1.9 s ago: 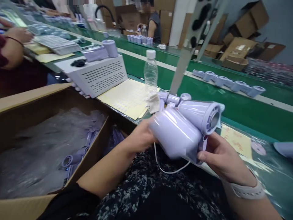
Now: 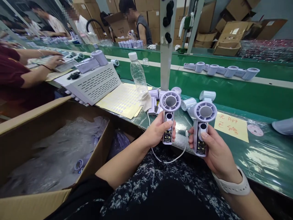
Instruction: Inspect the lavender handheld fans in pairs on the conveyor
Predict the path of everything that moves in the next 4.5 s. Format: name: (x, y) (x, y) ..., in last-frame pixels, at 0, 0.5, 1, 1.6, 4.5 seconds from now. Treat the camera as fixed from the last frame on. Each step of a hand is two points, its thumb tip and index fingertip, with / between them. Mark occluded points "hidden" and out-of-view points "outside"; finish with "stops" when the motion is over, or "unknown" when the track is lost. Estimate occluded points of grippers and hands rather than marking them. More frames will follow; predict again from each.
lavender handheld fan: (169, 114) (168, 114) (177, 120) (182, 126) (155, 111)
lavender handheld fan: (203, 124) (202, 125) (206, 129) (209, 132) outside
left hand: (175, 121)/(171, 118) (176, 122)/(172, 118) (183, 120)/(176, 118) (193, 136)/(190, 124) (151, 94)/(149, 78)
right hand: (200, 129)/(194, 128) (199, 130)/(195, 128) (215, 125)/(197, 129) (213, 125)/(204, 130) (257, 136)/(254, 102)

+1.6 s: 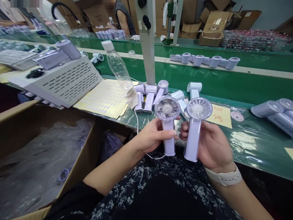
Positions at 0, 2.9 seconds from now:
lavender handheld fan: (168, 122) (132, 109)
lavender handheld fan: (196, 125) (273, 121)
left hand: (179, 132)/(177, 119) (120, 89)/(123, 70)
right hand: (199, 117)/(191, 123) (240, 126)/(236, 91)

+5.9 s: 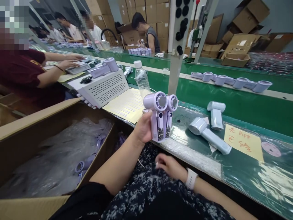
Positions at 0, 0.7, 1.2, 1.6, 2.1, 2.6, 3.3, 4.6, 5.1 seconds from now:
lavender handheld fan: (156, 114) (160, 117) (148, 120) (150, 121) (152, 125) (166, 127) (183, 129) (176, 129) (177, 128)
lavender handheld fan: (170, 114) (170, 111) (163, 112) (164, 110) (164, 113) (180, 106) (231, 145) (211, 139) (213, 141)
white charging cable: (142, 165) (153, 162) (154, 159) (154, 163) (155, 162) (150, 133) stops
left hand: (154, 108)/(166, 111) (142, 112)/(167, 121) (129, 113)/(158, 123) (129, 113)/(160, 124) (132, 122)/(161, 129) unknown
right hand: (151, 160)/(150, 159) (174, 145)/(171, 156) (170, 145)/(171, 161) (175, 141)/(174, 155) (173, 142)/(171, 157) (181, 132)/(180, 118) (218, 157)/(213, 144) (205, 149)/(199, 141) (210, 151)/(203, 143)

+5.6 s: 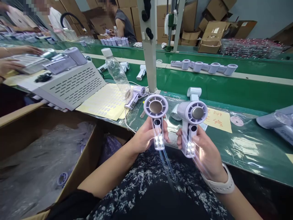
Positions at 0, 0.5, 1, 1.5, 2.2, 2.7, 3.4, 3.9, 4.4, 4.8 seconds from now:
lavender handheld fan: (157, 119) (164, 124) (167, 127) (171, 127) (174, 127) (178, 128) (184, 129) (283, 125) hidden hidden
lavender handheld fan: (192, 125) (191, 129) (198, 130) (204, 131) (200, 132) (197, 140) (192, 153) outside hidden hidden
lavender handheld fan: (135, 97) (135, 97) (135, 97) (135, 97) (135, 97) (135, 97) (135, 97) (137, 92) (135, 91) (135, 116)
light blue handheld fan: (178, 113) (178, 113) (178, 113) (178, 113) (178, 113) (178, 113) (178, 113) (178, 113) (185, 114) (146, 107)
left hand: (163, 130)/(164, 120) (161, 120)/(160, 120) (175, 137)/(173, 123) (171, 133)/(172, 120) (175, 139)/(169, 125) unknown
right hand: (190, 133)/(183, 127) (197, 124)/(182, 127) (205, 125)/(194, 130) (212, 124)/(201, 124) (203, 130)/(200, 118) unknown

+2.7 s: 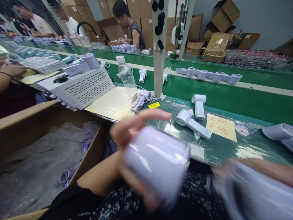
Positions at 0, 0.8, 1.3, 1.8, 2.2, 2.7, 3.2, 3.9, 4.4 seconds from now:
lavender handheld fan: (185, 131) (191, 133) (292, 135) hidden hidden hidden hidden hidden hidden
lavender handheld fan: (203, 144) (197, 156) outside hidden hidden hidden hidden hidden hidden
lavender handheld fan: (141, 100) (141, 100) (144, 95) (144, 94) (145, 116) (145, 127) (127, 125) (128, 112) (127, 114)
light blue handheld fan: (192, 123) (192, 123) (192, 123) (186, 122) (158, 117) (156, 125) (144, 124) (161, 107) (159, 108)
white charging cable: (136, 127) (136, 127) (136, 127) (136, 127) (136, 127) (136, 127) (159, 140) (144, 168) (147, 162)

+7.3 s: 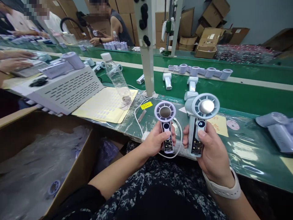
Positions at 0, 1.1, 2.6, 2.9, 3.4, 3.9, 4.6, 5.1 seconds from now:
lavender handheld fan: (166, 124) (159, 126) (166, 127) (168, 127) (170, 132) (175, 132) (159, 172) (167, 137)
light blue handheld fan: (201, 121) (184, 129) hidden (229, 120) (207, 129) (201, 136) hidden hidden
left hand: (173, 132)/(171, 125) (155, 123)/(157, 122) (167, 130)/(168, 121) (168, 130)/(167, 123) (170, 137)/(168, 128) (173, 137)/(171, 128) (165, 158)/(160, 132) (179, 164)/(164, 113)
right hand: (196, 127)/(193, 126) (191, 122)/(176, 124) unknown

